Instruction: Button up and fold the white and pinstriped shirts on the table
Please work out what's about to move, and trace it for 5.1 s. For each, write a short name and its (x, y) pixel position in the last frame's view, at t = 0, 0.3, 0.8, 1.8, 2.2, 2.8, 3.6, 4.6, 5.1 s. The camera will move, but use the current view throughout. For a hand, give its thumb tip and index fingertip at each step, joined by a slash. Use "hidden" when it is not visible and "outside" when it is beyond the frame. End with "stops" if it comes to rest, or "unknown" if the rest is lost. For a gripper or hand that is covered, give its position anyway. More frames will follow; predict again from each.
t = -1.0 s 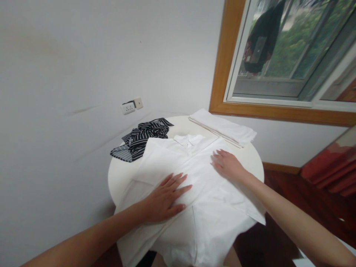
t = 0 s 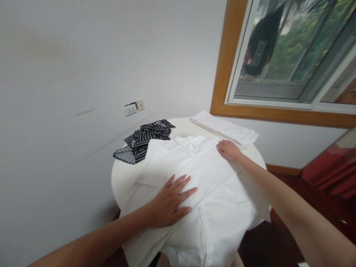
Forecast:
white shirt: (197, 194) (196, 194) (194, 193) (196, 196) (195, 196) (195, 193) (196, 176) (200, 172) (200, 172)
left hand: (188, 211)/(197, 190) (188, 211)/(196, 190) (171, 163)/(174, 152) (164, 144)/(168, 138) (162, 147)/(168, 137) (160, 140)/(157, 140) (182, 140)/(183, 132) (193, 195)/(196, 180) (202, 175)/(205, 165)
right hand: (217, 150)/(215, 146) (205, 183)/(200, 169) unknown

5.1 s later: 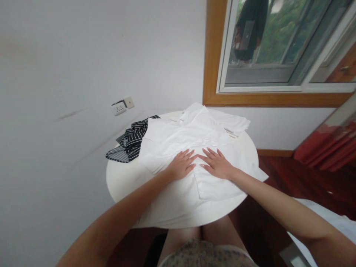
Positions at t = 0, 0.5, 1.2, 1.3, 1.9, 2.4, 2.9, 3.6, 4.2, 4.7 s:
white shirt: (194, 163) (194, 163) (191, 163) (191, 163) (193, 179) (192, 175) (190, 169) (190, 166) (191, 174) (192, 182)
left hand: (195, 166)/(198, 156) (195, 166)/(198, 157) (173, 155)/(174, 147) (169, 158)/(171, 150) (169, 177)/(172, 167) (153, 130)/(153, 127) (165, 123)/(162, 124) (165, 117)/(164, 117) (162, 144)/(162, 144) (161, 154)/(168, 149)
right hand: (203, 166)/(199, 156) (230, 163)/(229, 152) (203, 147)/(202, 140) (203, 149)/(202, 142) (212, 164)/(212, 154) (214, 127)/(212, 124) (203, 116)/(203, 117) (199, 110)/(199, 111) (215, 136)/(214, 138) (220, 141)/(213, 140)

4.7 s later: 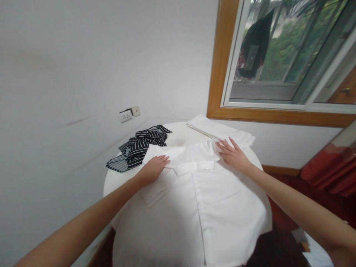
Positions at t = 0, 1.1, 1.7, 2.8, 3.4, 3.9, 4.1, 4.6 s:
left hand: (163, 167)/(170, 162) (155, 144)/(146, 145) (152, 148)/(151, 145) (182, 158)/(180, 150) (182, 158)/(179, 149) (174, 155)/(170, 149) (162, 152)/(165, 147) (150, 152)/(149, 150)
right hand: (225, 158)/(218, 155) (221, 144)/(225, 147) (221, 141)/(224, 144) (206, 144)/(204, 140) (203, 152)/(203, 147) (215, 149)/(218, 145) (218, 148)/(218, 145) (223, 146)/(221, 144)

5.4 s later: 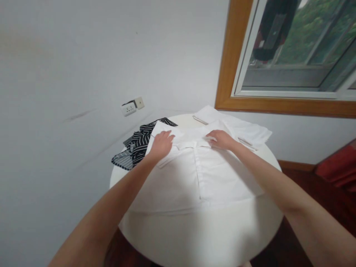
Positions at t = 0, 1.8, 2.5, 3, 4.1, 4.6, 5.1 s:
white shirt: (196, 167) (197, 172) (196, 175) (197, 174) (198, 170) (198, 167) (199, 165)
left hand: (170, 142)/(174, 135) (183, 137)/(186, 135) (174, 136)/(172, 131) (172, 136)/(173, 131) (194, 210)/(200, 198) (199, 188)/(195, 188) (206, 177)/(205, 164)

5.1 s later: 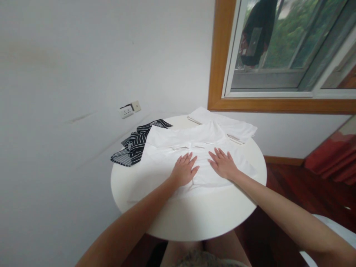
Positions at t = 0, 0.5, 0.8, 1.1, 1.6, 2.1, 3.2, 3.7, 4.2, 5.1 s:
white shirt: (192, 159) (193, 160) (192, 158) (191, 161) (191, 160) (191, 158) (185, 137) (187, 137) (188, 138) (184, 139)
left hand: (197, 168)/(197, 158) (198, 169)/(198, 158) (199, 171)/(202, 165) (195, 183)/(198, 176) (184, 193)/(189, 187) (151, 187)/(159, 184) (158, 130)/(157, 128) (182, 135)/(183, 132) (184, 140)/(183, 135) (161, 142)/(160, 137)
right hand: (210, 161)/(210, 153) (220, 163)/(221, 153) (206, 181)/(202, 169) (208, 192)/(203, 179) (212, 196)/(204, 188) (243, 177)/(230, 171) (213, 124)/(212, 124) (193, 133)/(193, 132) (192, 138)/(193, 134) (201, 138)/(204, 134)

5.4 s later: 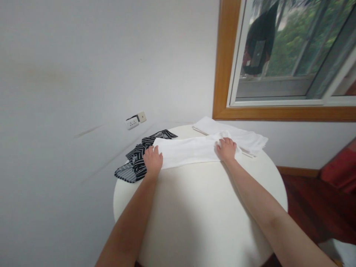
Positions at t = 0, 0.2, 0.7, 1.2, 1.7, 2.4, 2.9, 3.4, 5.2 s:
white shirt: (191, 151) (191, 150) (191, 151) (191, 150) (207, 158) (243, 116) (230, 133) stops
black pinstriped shirt: (139, 157) (139, 157) (139, 157) (139, 157) (139, 157) (139, 157) (139, 157) (139, 157) (187, 181)
left hand: (161, 154)/(158, 147) (158, 153)/(150, 149) (157, 152)/(152, 155) (159, 152)/(156, 151) (170, 145)/(170, 144) (195, 92)/(193, 92) (216, 137)/(208, 132) (218, 144)/(209, 134) (200, 164)/(195, 163)
right hand: (218, 145)/(220, 141) (228, 143)/(232, 137) (227, 144)/(231, 143) (224, 139)/(227, 141) (238, 130)/(234, 126) (282, 107)/(280, 106) (252, 140)/(254, 139) (252, 145)/(262, 143) (216, 160)/(213, 155)

